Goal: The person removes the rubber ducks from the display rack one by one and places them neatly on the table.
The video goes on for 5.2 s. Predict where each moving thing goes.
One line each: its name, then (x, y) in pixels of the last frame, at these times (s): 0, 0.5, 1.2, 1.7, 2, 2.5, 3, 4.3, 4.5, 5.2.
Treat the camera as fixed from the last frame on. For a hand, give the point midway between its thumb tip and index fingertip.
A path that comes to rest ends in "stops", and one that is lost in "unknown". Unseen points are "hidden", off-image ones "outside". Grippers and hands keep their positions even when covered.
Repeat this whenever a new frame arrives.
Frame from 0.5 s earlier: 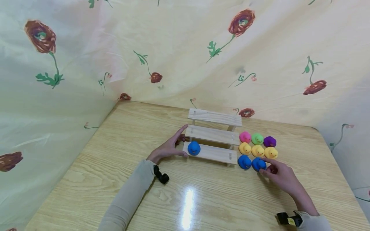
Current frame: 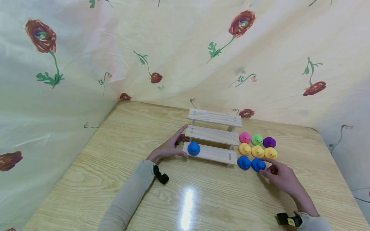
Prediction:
blue rubber duck: (194, 149) (194, 149) (194, 149) (194, 149) (194, 149) (194, 149) (193, 149) (201, 149) (207, 151) (233, 153)
right hand: (266, 166) (266, 161) (244, 153) (227, 147) (216, 146) (203, 147) (199, 150) (206, 151) (213, 152) (239, 155)

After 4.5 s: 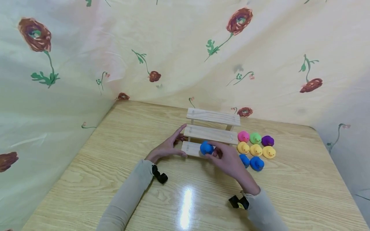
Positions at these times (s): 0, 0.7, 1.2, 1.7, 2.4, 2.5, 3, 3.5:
blue rubber duck: (206, 149) (232, 150) (252, 152) (268, 157) (273, 165) stops
right hand: (212, 150) (238, 152) (258, 154) (275, 158) (281, 165) stops

